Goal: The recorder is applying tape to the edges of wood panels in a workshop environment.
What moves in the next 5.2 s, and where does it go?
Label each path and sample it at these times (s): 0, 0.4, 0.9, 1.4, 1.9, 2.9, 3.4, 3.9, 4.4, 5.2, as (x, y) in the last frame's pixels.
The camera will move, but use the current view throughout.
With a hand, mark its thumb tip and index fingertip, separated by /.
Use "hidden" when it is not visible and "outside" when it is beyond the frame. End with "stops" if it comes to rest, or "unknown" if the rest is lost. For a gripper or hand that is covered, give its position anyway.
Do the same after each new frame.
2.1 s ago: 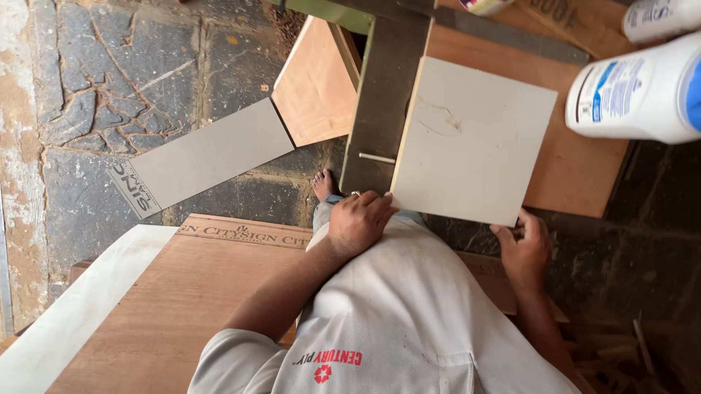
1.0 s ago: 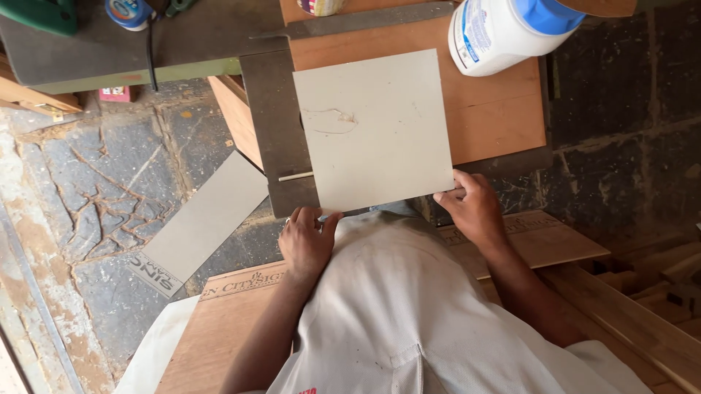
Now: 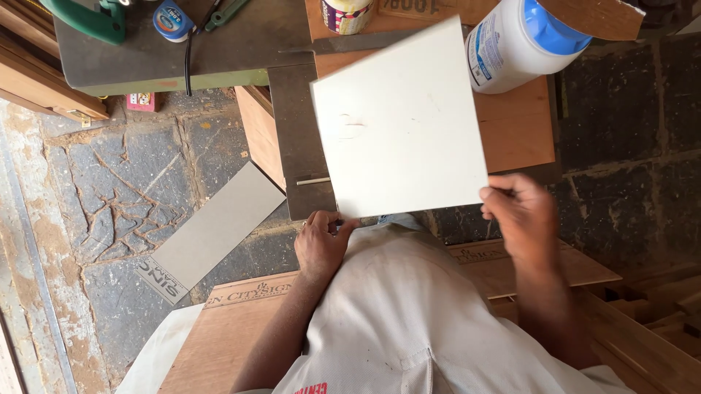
square white laminate sheet: (400, 129) (416, 178) (417, 107) (389, 151) (386, 152) (383, 146) (385, 147) (387, 148) (388, 157) (387, 146)
left hand: (358, 222)/(335, 226) (398, 192)/(399, 135) (278, 135)/(288, 114) (324, 142)/(301, 123) (329, 140)/(304, 123) (329, 225)/(328, 201) (340, 221)/(333, 205) (344, 170)/(314, 144) (334, 131)/(319, 96) (333, 125)/(316, 86)
right hand: (484, 192)/(485, 183) (508, 172)/(508, 160) (531, 169)/(582, 126) (445, 178)/(459, 158) (439, 171)/(454, 155) (449, 204)/(453, 187) (454, 202)/(455, 189) (440, 155)/(453, 133) (431, 126)/(435, 85) (426, 118)/(442, 65)

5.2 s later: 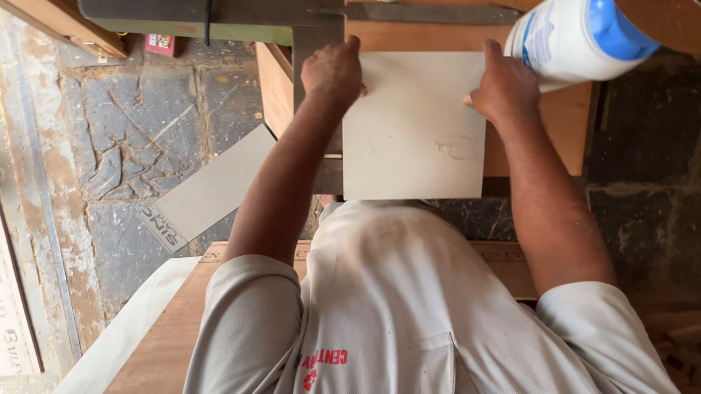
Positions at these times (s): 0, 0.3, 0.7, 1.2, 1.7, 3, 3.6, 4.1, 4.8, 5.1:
square white laminate sheet: (415, 126) (416, 127) (415, 116) (420, 121) (430, 112) (418, 128) stops
left hand: (362, 94)/(351, 50) (368, 130)/(351, 81) (354, 193)/(352, 176) (350, 190)/(352, 175) (363, 191)/(347, 167) (349, 125)/(339, 106) (351, 150)/(334, 118) (364, 200)/(354, 177) (346, 200)/(350, 177) (347, 199)/(351, 178)
right hand: (463, 102)/(491, 45) (474, 128)/(500, 89) (470, 196)/(484, 171) (472, 195)/(489, 173) (513, 172)/(529, 157) (469, 157)/(488, 140) (462, 178)/(496, 143) (463, 196)/(481, 172) (467, 193)/(477, 171) (455, 195)/(472, 168)

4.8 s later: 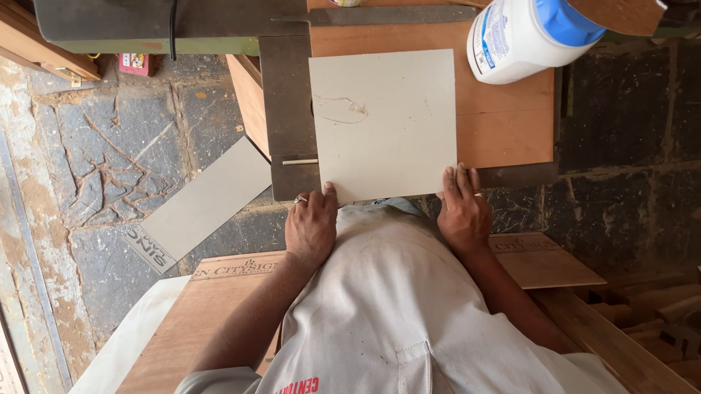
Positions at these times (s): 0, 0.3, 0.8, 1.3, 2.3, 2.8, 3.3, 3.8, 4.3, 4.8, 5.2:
square white laminate sheet: (384, 126) (383, 125) (378, 123) (378, 128) (376, 144) (387, 140) (383, 146) (390, 136) (399, 128) (397, 129) (406, 134)
left hand: (323, 207)/(325, 183) (323, 206)/(326, 184) (326, 206)/(324, 181) (329, 212)/(327, 187) (339, 206)/(339, 198) (335, 210)/(335, 200) (332, 211)/(329, 203) (328, 209)/(333, 203) (336, 203)/(326, 188) (334, 201)/(327, 201) (344, 203)/(324, 185)
right hand: (441, 191)/(449, 169) (430, 194)/(444, 166) (368, 120)/(373, 72) (322, 117)/(311, 70) (356, 136)/(350, 96) (412, 138)/(416, 103) (334, 122)/(328, 77) (406, 126)/(427, 83) (448, 203)/(464, 185) (452, 197)/(459, 190) (450, 199)/(468, 183)

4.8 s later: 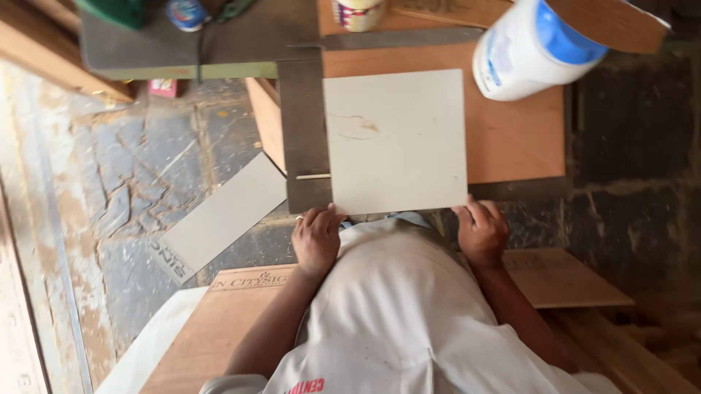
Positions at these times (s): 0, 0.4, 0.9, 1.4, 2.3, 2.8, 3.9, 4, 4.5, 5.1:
square plywood panel: hidden hidden hidden hidden (441, 107) (465, 69) (461, 82) (460, 87) (469, 101) (443, 107)
masking tape roll with yellow core: outside outside outside outside outside outside (549, 151) (555, 146) (527, 154) (515, 158)
left hand: (340, 212)/(334, 212) (349, 215)/(328, 198) (400, 139)/(392, 102) (372, 146)/(346, 104) (374, 126)/(326, 63) (532, 96)/(543, 46) (567, 104)/(566, 94) (564, 133)/(569, 108) (568, 95)/(556, 83) (540, 84)/(513, 69)
right hand: (457, 205)/(464, 198) (455, 207)/(473, 191) (406, 138)/(424, 98) (443, 166)/(471, 127) (521, 127)/(542, 100) (655, 89)/(660, 81) (538, 187)/(549, 188) (528, 181)/(542, 180) (529, 156)/(546, 145) (541, 140)/(531, 125)

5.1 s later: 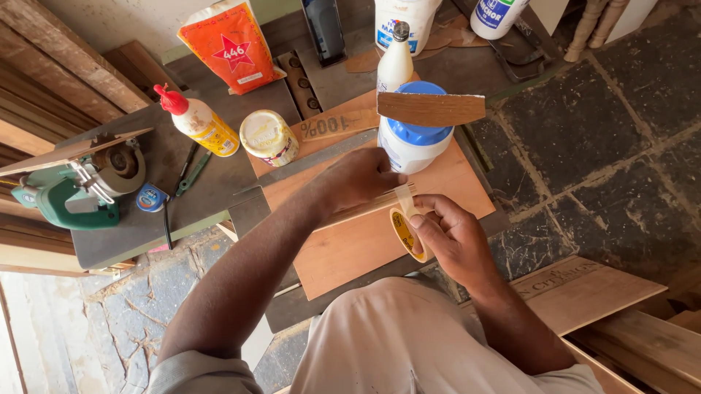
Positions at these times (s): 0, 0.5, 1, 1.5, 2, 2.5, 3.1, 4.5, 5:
square plywood panel: (340, 217) (329, 214) (330, 213) (317, 218) (314, 210) (322, 229) (331, 225) (328, 210) (323, 224)
masking tape roll with yellow core: (410, 234) (414, 230) (413, 257) (404, 240) (395, 274) (373, 251) (376, 261) (374, 263) (350, 278)
left hand: (399, 178)/(380, 171) (387, 205)/(404, 180) (387, 202)/(397, 178) (410, 198)/(387, 183) (402, 201)/(387, 183) (369, 198)/(354, 199) (363, 200)/(353, 184) (375, 210)/(349, 197) (320, 242)/(320, 188)
right hand: (414, 220)/(406, 208) (415, 214)/(410, 202) (413, 228)/(399, 233) (398, 205)/(400, 222) (393, 249)/(387, 261) (370, 230)/(358, 231) (373, 234)/(360, 236) (384, 225)/(378, 231) (356, 261)/(338, 257)

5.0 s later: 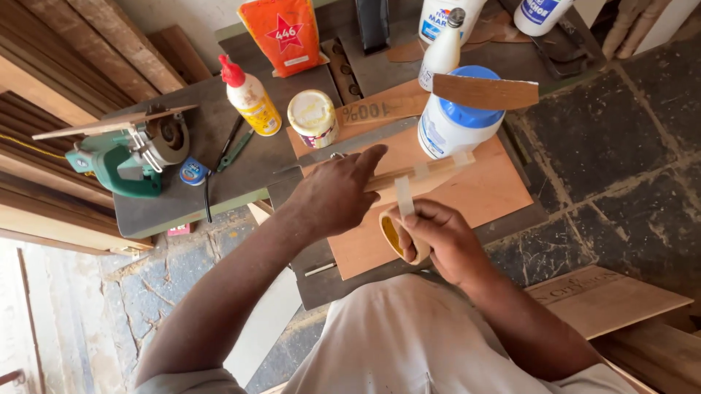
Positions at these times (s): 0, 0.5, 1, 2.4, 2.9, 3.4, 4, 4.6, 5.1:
square plywood panel: (381, 182) (385, 193) (386, 184) (388, 192) (375, 195) (388, 197) (378, 186) (380, 176) (376, 174)
masking tape roll with yellow core: (403, 235) (402, 245) (393, 251) (380, 252) (352, 247) (359, 252) (359, 241) (354, 235) (359, 244)
left hand: (377, 199)/(380, 147) (381, 211)/(387, 175) (374, 204)/(374, 186) (352, 218)/(345, 189) (349, 203)/(342, 197) (358, 189)/(344, 194) (331, 210)/(343, 187) (329, 198)/(340, 176) (357, 194)/(336, 183)
right hand: (411, 218)/(390, 216) (405, 206)/(387, 213) (396, 217)/(379, 221) (382, 229)/(363, 227) (355, 226)/(340, 224) (358, 226)/(344, 227) (355, 213)/(344, 217) (352, 201)/(345, 213) (358, 212)/(346, 219)

